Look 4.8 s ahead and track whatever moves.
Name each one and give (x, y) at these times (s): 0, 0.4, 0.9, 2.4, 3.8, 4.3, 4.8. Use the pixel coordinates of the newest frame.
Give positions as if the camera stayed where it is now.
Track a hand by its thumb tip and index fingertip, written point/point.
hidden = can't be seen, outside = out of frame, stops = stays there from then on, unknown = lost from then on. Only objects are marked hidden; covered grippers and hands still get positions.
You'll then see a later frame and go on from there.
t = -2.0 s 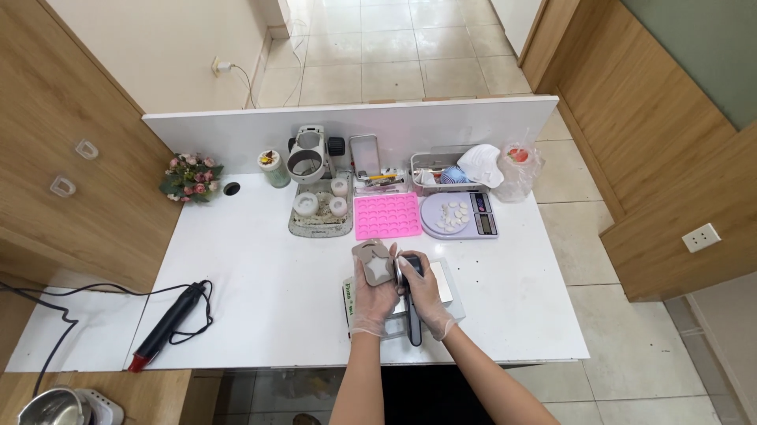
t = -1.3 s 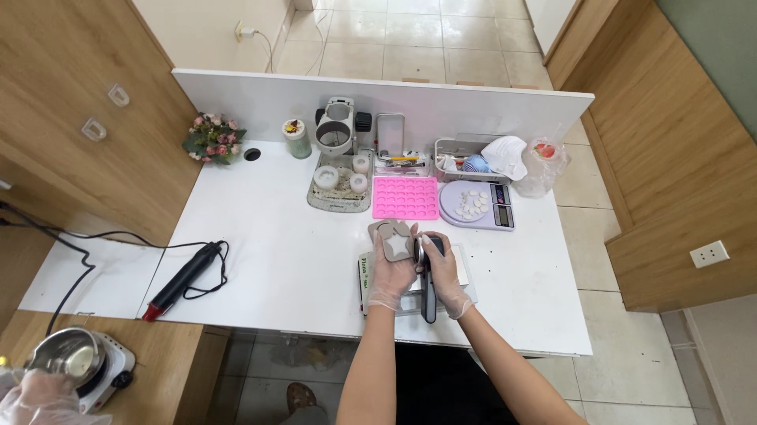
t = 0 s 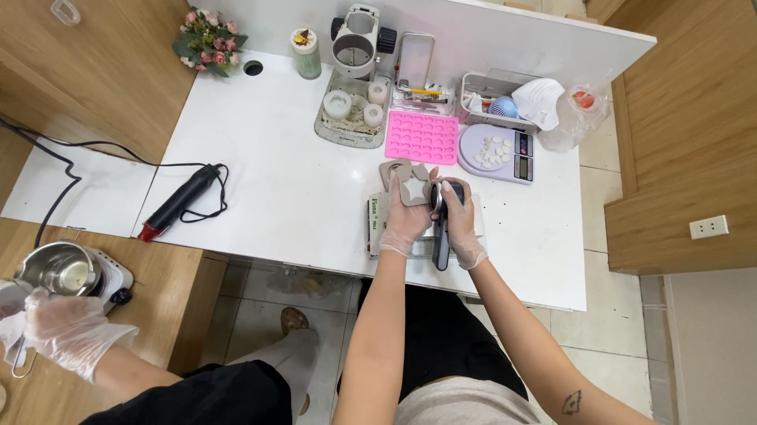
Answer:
grey silicone mold with white star: (413, 187) (416, 188) (415, 184) (415, 190) (398, 196) (400, 199) (403, 202)
left hand: (391, 174)/(423, 166) (395, 175)/(428, 167) (393, 173)/(424, 160) (397, 175)/(421, 166) (406, 192)/(397, 182) (409, 197)/(399, 193) (415, 198)/(405, 193)

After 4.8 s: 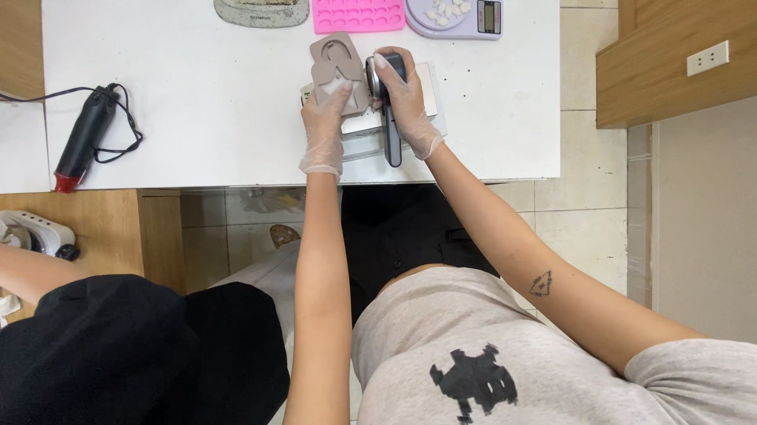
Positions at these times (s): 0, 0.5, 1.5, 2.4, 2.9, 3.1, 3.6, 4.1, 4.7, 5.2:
grey silicone mold with white star: (338, 90) (341, 85) (344, 92) (346, 94) (315, 119) (309, 112) (305, 96) (310, 110) (347, 102) (393, 118)
black handheld mini fan: (390, 97) (389, 95) (401, 85) (402, 85) (397, 89) (401, 100) (404, 86) (395, 76) (391, 67) (391, 67)
left hand: (349, 82)/(339, 78) (348, 72)/(341, 67) (341, 80)/(336, 76) (342, 82)/(339, 77) (293, 122)/(292, 114) (287, 121)/(287, 110) (282, 101)/(282, 92) (288, 112)/(288, 103) (325, 96)/(330, 81) (408, 119)/(395, 95)
right hand: (379, 59)/(377, 54) (379, 57)/(377, 53) (375, 76)/(393, 39) (386, 63)/(402, 37) (408, 60)/(416, 49) (411, 69)/(410, 59) (398, 67)/(400, 48) (377, 53)/(367, 45) (390, 61)/(379, 58) (411, 81)/(414, 105)

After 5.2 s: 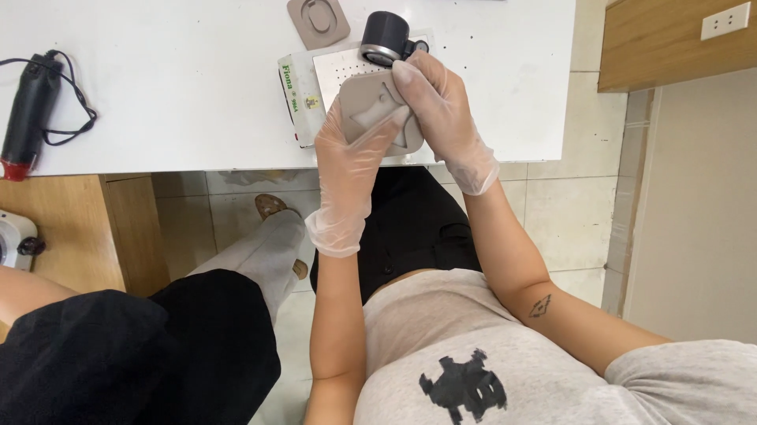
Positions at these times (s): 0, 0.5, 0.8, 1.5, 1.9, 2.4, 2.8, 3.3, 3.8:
grey silicone mold with white star: (380, 113) (389, 117) (388, 119) (386, 131) (379, 136) (357, 97) (358, 116) (365, 127) (368, 148)
left hand: (396, 116)/(381, 88) (409, 118)/(397, 91) (407, 121)/(392, 90) (394, 121)/(388, 93) (386, 128)/(382, 100) (364, 121)/(361, 89) (366, 117)/(365, 94) (375, 125)/(378, 104) (378, 135)/(374, 116)
right hand: (399, 71)/(403, 97) (422, 69)/(411, 88) (421, 69)/(401, 78) (401, 76)/(409, 100) (394, 70)/(371, 99) (400, 63)/(369, 80) (399, 66)/(401, 91) (401, 66)/(378, 86) (389, 90)/(393, 96)

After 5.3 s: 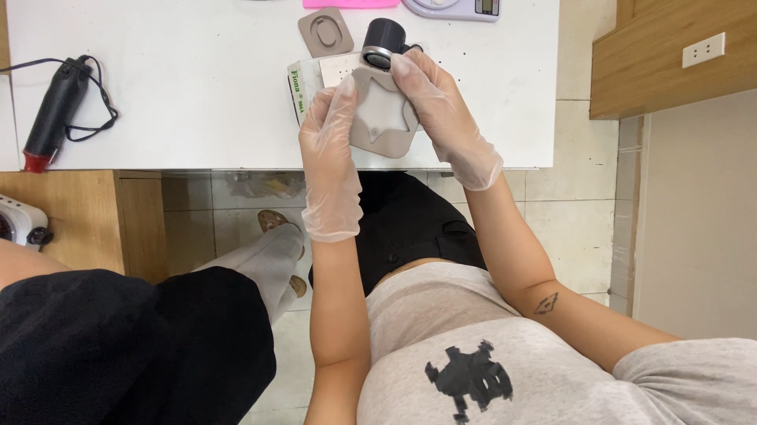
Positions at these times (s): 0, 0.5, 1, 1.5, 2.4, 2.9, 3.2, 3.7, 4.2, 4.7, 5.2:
left hand: (347, 86)/(361, 91) (374, 93)/(368, 108) (352, 88)/(356, 96) (351, 81)/(357, 90) (342, 84)/(350, 96) (342, 81)/(351, 96) (348, 86)/(351, 116) (340, 84)/(355, 95) (333, 87)/(346, 75) (334, 89)/(346, 74) (343, 84)/(354, 76)
right hand: (400, 61)/(392, 82) (398, 63)/(396, 85) (391, 81)/(377, 89) (403, 55)/(394, 78) (403, 57)/(391, 72) (405, 56)/(388, 68) (401, 57)/(398, 76) (403, 58)/(385, 72) (403, 59)/(379, 73) (406, 62)/(378, 68) (419, 57)/(388, 62)

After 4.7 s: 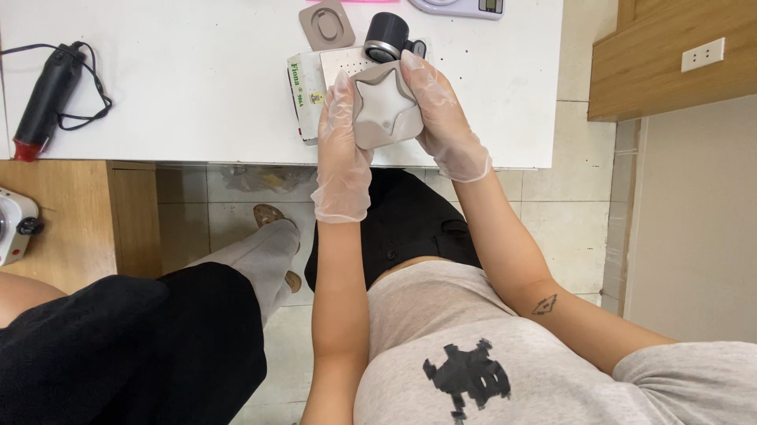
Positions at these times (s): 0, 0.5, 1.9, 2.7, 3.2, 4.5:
left hand: (340, 84)/(352, 69) (349, 79)/(360, 71) (342, 73)/(360, 60) (354, 75)/(368, 72) (361, 77)/(369, 87) (372, 91)/(375, 90)
right hand: (413, 58)/(385, 63) (427, 53)/(395, 58) (412, 67)/(384, 64) (409, 79)/(394, 63) (400, 81)/(394, 72) (399, 89)/(392, 69)

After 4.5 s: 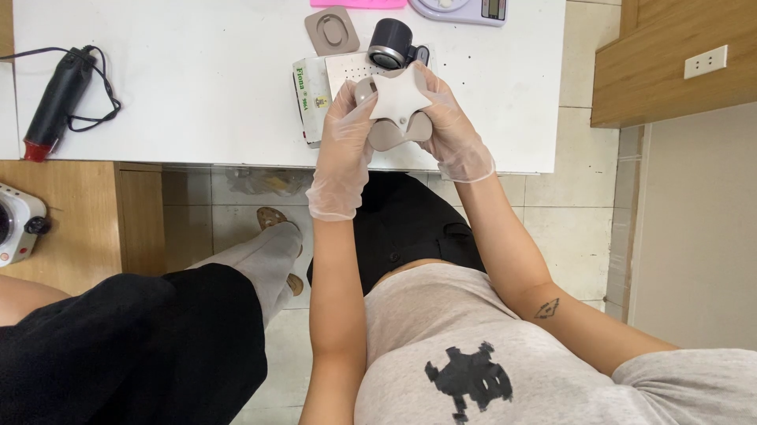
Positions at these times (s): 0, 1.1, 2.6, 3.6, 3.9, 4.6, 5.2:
grey silicone mold with white star: (396, 105) (397, 124) (368, 91) (384, 82) (384, 77) (389, 81) (386, 84)
left hand: (374, 92)/(376, 90) (382, 127)/(384, 96) (364, 103)/(356, 72) (384, 100)/(385, 78) (384, 102)/(385, 78) (392, 102)/(390, 73) (385, 103)/(383, 77)
right hand: (401, 89)/(394, 70) (417, 124)/(400, 93) (406, 80)/(400, 88) (426, 58)/(419, 74) (429, 50)/(417, 67) (429, 46)/(416, 59) (422, 54)/(413, 73)

